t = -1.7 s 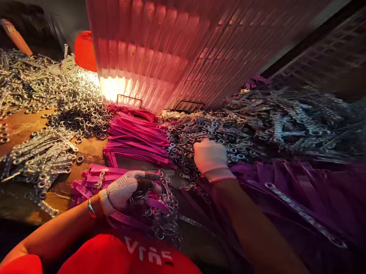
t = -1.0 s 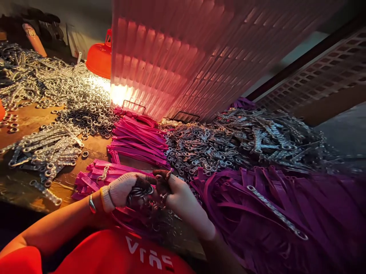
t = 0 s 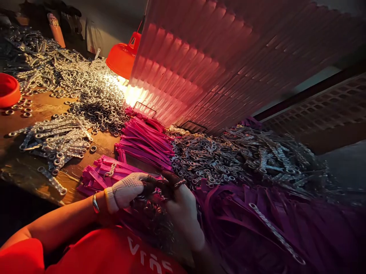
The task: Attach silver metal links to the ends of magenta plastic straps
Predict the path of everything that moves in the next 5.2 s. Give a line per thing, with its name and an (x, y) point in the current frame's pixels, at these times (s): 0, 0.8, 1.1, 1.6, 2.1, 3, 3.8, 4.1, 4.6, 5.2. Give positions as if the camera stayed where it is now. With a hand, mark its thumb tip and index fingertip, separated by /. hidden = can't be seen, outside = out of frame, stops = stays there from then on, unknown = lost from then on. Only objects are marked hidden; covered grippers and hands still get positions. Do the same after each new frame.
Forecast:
bunch of silver metal rings: (140, 199) hidden hidden (151, 169) hidden hidden (147, 180) (148, 180) (146, 188) (146, 195)
silver metal link: (156, 190) (150, 181) (151, 188) (171, 175) (175, 189) (158, 198) hidden hidden hidden hidden
silver metal link: hidden hidden hidden hidden hidden hidden hidden (189, 175) (163, 185) (164, 189)
left hand: (161, 189)/(162, 190) (146, 178)/(148, 180) (153, 179)/(148, 183) (166, 159)/(164, 162) (172, 178)/(166, 183) (158, 194)/(153, 201) (153, 168)/(159, 168) (154, 167)/(157, 167) (161, 168)/(159, 175) (163, 180)/(154, 187)
right hand: (163, 190)/(161, 176) (150, 175)/(144, 173) (158, 194)/(154, 192) (176, 167)/(171, 167) (178, 189)/(171, 179) (169, 202)/(160, 201) (187, 174)/(185, 171) (189, 175)/(184, 170) (162, 185)/(159, 174) (171, 191)/(161, 176)

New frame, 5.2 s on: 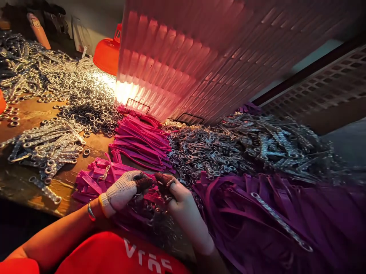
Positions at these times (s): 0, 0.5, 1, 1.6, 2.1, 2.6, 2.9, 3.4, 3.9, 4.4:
bunch of silver metal rings: (139, 197) (134, 193) (113, 167) (106, 176) (109, 179) (108, 187) (105, 190) hidden hidden hidden
silver metal link: (157, 189) (148, 186) (141, 164) (136, 164) (140, 181) (140, 199) (139, 194) (138, 183) (144, 181) (141, 185)
magenta plastic strap: hidden hidden (136, 161) (130, 155) (126, 163) (124, 172) (126, 177) (124, 192) (126, 208) (126, 203)
left hand: (155, 180)/(148, 187) (149, 174)/(144, 180) (114, 144)/(125, 151) (110, 154)/(120, 158) (117, 160)/(123, 158) (118, 168)/(121, 173) (117, 170)/(122, 171) (133, 178)/(130, 188) (140, 187)/(139, 192) (138, 184)/(139, 192)
right hand: (165, 190)/(154, 175) (152, 187)/(153, 189) (142, 167)/(140, 168) (140, 164)/(138, 165) (144, 183)/(135, 180) (145, 201)/(133, 196) (142, 198)/(134, 194) (152, 185)/(145, 190) (154, 185)/(144, 182) (156, 186)/(146, 185)

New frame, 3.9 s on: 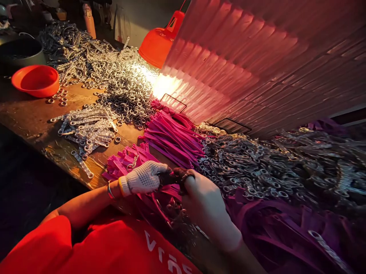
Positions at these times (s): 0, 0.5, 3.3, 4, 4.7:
magenta plastic strap: (154, 196) (156, 192) (165, 209) hidden hidden
silver metal link: hidden hidden hidden (217, 186) (184, 199)
left hand: (173, 181)/(171, 185) (176, 177)/(172, 186) (161, 190)/(167, 189) (159, 197)/(160, 199) (185, 195)/(180, 197)

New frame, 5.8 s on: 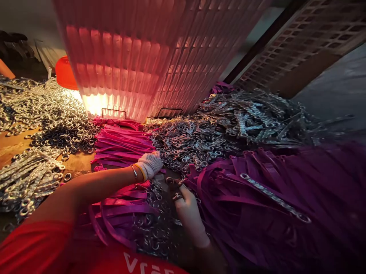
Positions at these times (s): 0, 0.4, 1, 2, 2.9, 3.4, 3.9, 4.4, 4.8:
bunch of silver metal rings: hidden hidden hidden hidden (122, 199) (130, 193) (124, 200) (117, 214) (121, 215)
silver metal link: (173, 185) (170, 185) (145, 191) (138, 196) (158, 217) (158, 217) hidden hidden hidden
magenta plastic strap: (129, 162) (143, 163) (118, 167) (119, 174) (132, 211) hidden hidden hidden hidden
silver metal link: hidden hidden hidden hidden hidden (172, 186) (131, 197) (133, 198) (134, 202)
left hand: (158, 160)/(158, 157) (156, 166)/(157, 167) (140, 195)/(142, 198) (133, 199)/(138, 203) (128, 182)/(133, 185) (131, 178)/(135, 178) (129, 181)/(131, 184) (124, 191)/(127, 197) (131, 190)/(129, 198)
right hand: (171, 187)/(165, 181) (171, 192)/(160, 183) (152, 195)/(147, 195) (150, 201)/(140, 197) (179, 186)/(173, 184) (178, 187)/(172, 182) (134, 203)/(119, 189) (138, 191)/(132, 179) (144, 207)/(139, 206)

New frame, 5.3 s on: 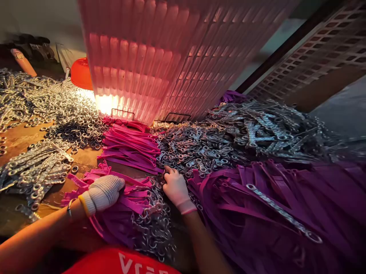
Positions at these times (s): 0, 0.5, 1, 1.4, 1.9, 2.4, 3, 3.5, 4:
silver metal link: (164, 175) (162, 179) (153, 185) (148, 192) (144, 195) (156, 202) hidden hidden hidden
magenta plastic strap: (133, 164) (128, 165) (130, 165) (132, 172) (131, 171) (127, 201) hidden hidden hidden
silver metal link: hidden hidden hidden hidden hidden hidden (176, 187) (134, 189) (130, 189)
left hand: (117, 189)/(120, 193) (157, 178)/(162, 175) (157, 182)/(149, 189) (140, 199)/(148, 205) (141, 195)/(146, 203) (111, 191)/(116, 186) (131, 177)/(135, 175) unknown
right hand: (168, 182)/(163, 180) (172, 187)/(163, 182) (164, 196)/(155, 192) (159, 204)/(151, 200) (154, 200)/(150, 203) (171, 210)/(161, 200) (178, 189)/(169, 181) (141, 203)/(131, 189) (135, 199)/(126, 179)

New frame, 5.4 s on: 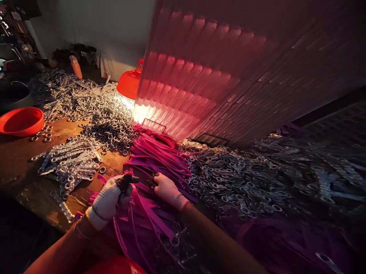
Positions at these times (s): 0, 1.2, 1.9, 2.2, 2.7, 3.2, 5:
bunch of silver metal rings: (123, 196) hidden hidden hidden (156, 224) (160, 228) (172, 245)
silver metal link: (152, 183) (172, 211) (177, 214) (181, 215) hidden hidden hidden
magenta plastic strap: (146, 171) (184, 200) (172, 190) (166, 191) (174, 197) hidden hidden
silver metal link: hidden hidden hidden hidden hidden (238, 225) (193, 240)
left hand: (132, 178)/(135, 189) (173, 210)/(168, 218) (166, 215)/(169, 224) (154, 213)/(163, 221) (175, 207)/(177, 213) (178, 208)/(183, 215) (191, 218)/(193, 231)
right hand: (152, 184)/(153, 187) (182, 217)/(177, 221) (184, 233)/(177, 227) (180, 234)/(177, 232) (234, 235)/(225, 233) (231, 226)/(224, 218) (200, 240)/(187, 225)

